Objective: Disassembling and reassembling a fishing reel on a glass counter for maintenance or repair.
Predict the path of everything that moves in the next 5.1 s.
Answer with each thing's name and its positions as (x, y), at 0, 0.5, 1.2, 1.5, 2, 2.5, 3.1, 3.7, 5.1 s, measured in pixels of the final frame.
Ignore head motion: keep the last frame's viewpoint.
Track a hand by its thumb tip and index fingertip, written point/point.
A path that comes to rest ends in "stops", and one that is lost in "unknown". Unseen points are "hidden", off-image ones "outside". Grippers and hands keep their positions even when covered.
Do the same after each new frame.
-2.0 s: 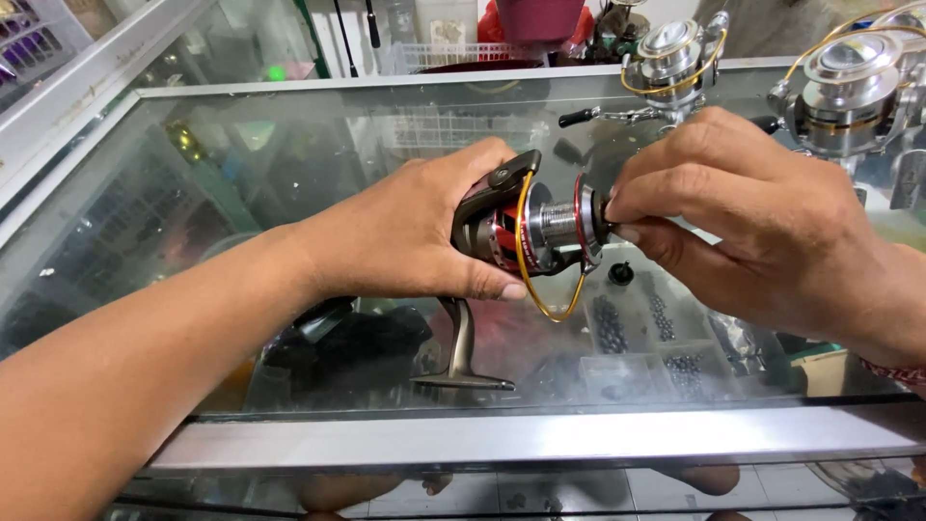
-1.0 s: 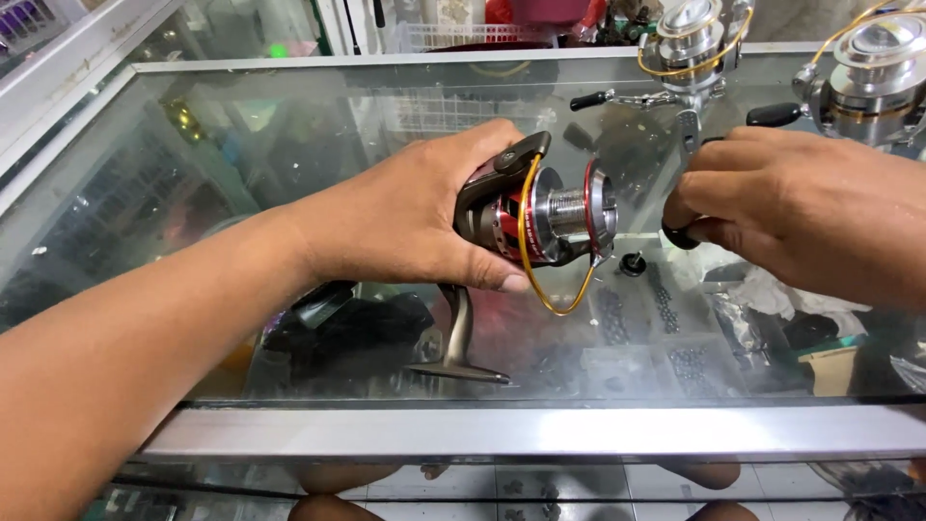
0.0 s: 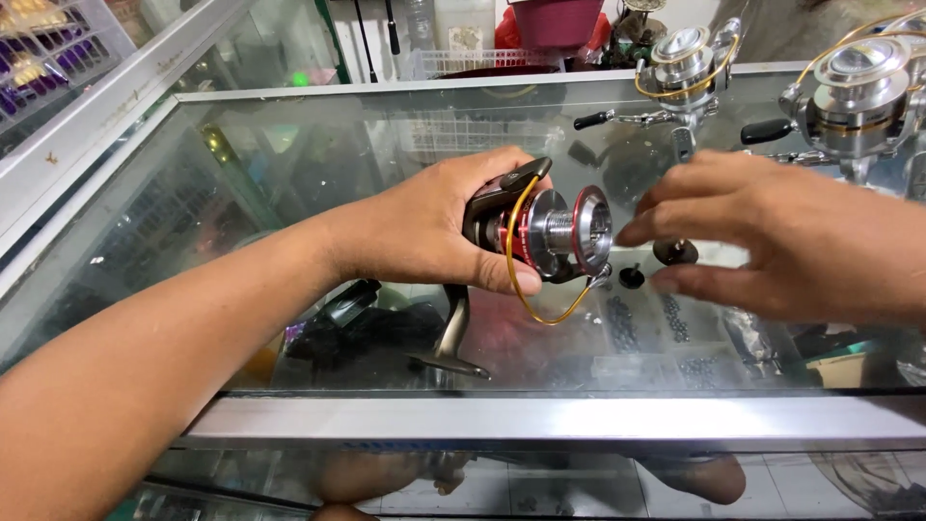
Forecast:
dark round drag knob: (674, 250) (671, 221) (635, 218) (632, 228) (622, 221) stops
left hand: (537, 287)/(536, 215) (547, 295)/(539, 206) (547, 293)/(520, 215) (547, 292)/(524, 215) (546, 292)/(541, 208) (544, 292)/(536, 212) (547, 298)/(547, 208) stops
right hand: (663, 288)/(619, 246) (678, 251)/(630, 196) (630, 253)/(626, 191) (639, 251)/(624, 210) (634, 244)/(633, 189) (654, 236)/(638, 199) (655, 223)/(639, 186) (647, 237)/(633, 195) (661, 226)/(639, 200)

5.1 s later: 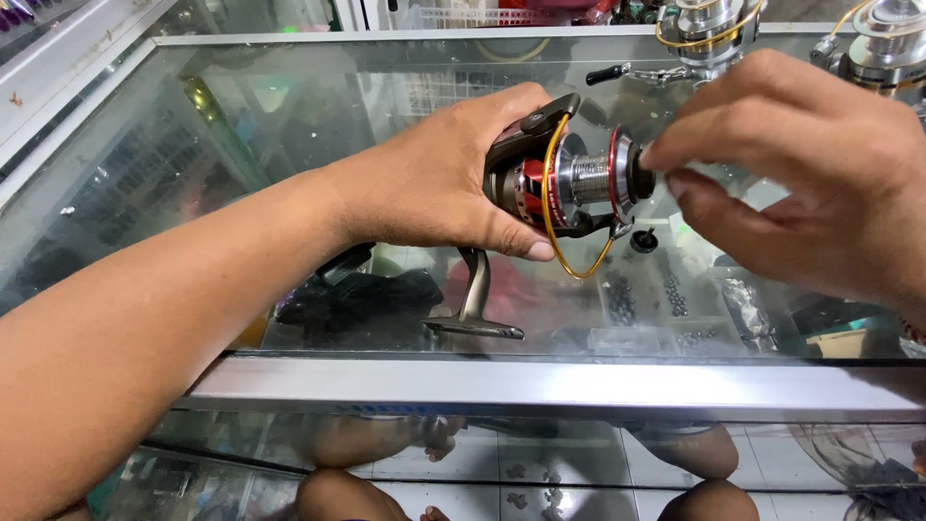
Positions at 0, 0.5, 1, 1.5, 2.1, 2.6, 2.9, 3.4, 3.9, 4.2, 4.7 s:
reel crank handle with dark grip: (347, 260) (347, 260) (347, 260) (347, 260) (347, 260) (347, 260) (347, 260) (347, 260) (357, 232) (344, 230) (381, 165)
left hand: (548, 259)/(556, 157) (549, 258)/(561, 158) (550, 258)/(554, 159) (553, 262)/(551, 161) (549, 262)/(542, 164) (549, 260)/(540, 162) (532, 262)/(580, 133) (411, 252)/(418, 171) (375, 202)/(325, 177) (377, 191)/(366, 182) (414, 176)/(423, 156)
right hand: (678, 182)/(657, 152) (671, 185)/(655, 156) (659, 207)/(641, 173) (674, 190)/(651, 139) (677, 187)/(667, 156) (648, 187)/(653, 142) (615, 228)/(620, 126) (616, 234)/(596, 128) (615, 236)/(602, 122) (619, 239)/(601, 128) (618, 240)/(596, 134)

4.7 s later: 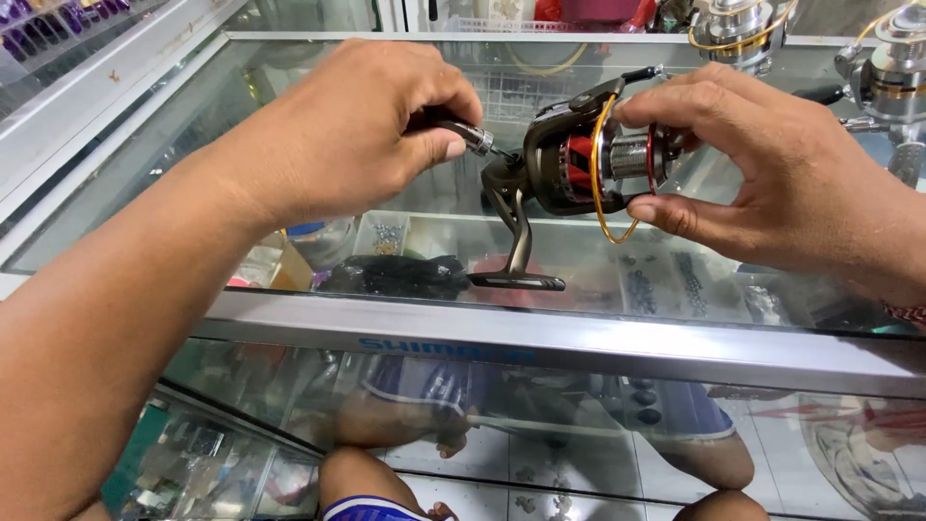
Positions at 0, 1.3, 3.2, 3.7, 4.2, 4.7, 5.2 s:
red and dark grey spinning reel with gold bail: (577, 164) (576, 164) (631, 106) (633, 103) (638, 101) (694, 89) (678, 105)
dark round drag knob: (670, 152) (669, 157) (655, 34) (661, 32) (665, 30) (757, 7) (721, 24)
reel crank handle with dark grip: (441, 123) (413, 136) (536, 208) (528, 201) (524, 204) (562, 190) (561, 205)
left hand: (462, 143)/(471, 128) (495, 135)/(491, 133) (629, 165)/(632, 78) (611, 149)/(617, 68) (584, 158)/(616, 70) (581, 157)/(572, 134) (570, 183)/(535, 198)

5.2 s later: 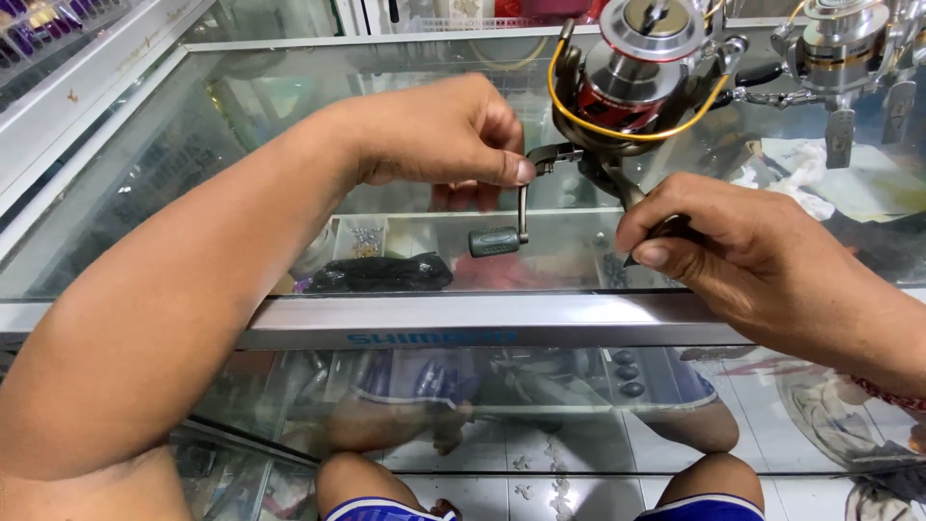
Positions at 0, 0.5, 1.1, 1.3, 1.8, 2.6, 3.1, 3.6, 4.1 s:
red and dark grey spinning reel with gold bail: (622, 94) (555, 114) (531, 133) (535, 128) (555, 135) stops
dark round drag knob: (653, 17) (554, 41) (507, 71) (504, 68) (516, 78) stops
reel crank handle with dark grip: (522, 195) (486, 204) (468, 204) (470, 196) (486, 199) (485, 200) stops
small black handle screw cap: (629, 199) (629, 199) (629, 199) (629, 199) (618, 150) (620, 142) (612, 148) (616, 143) hidden
left hand: (531, 174)/(500, 191) (521, 80)/(557, 52) (570, 86)/(576, 70) (570, 79)/(583, 57) (569, 90)/(578, 54) (567, 89)/(578, 66) (566, 89)/(577, 70) stops
right hand: (640, 252)/(624, 247) (599, 257)/(587, 259) (684, 169)/(664, 146) (633, 231)/(612, 192) (613, 173)/(616, 142) (616, 169)/(615, 97) (603, 174)/(603, 143) (599, 169)/(595, 155) (597, 169)/(590, 157)

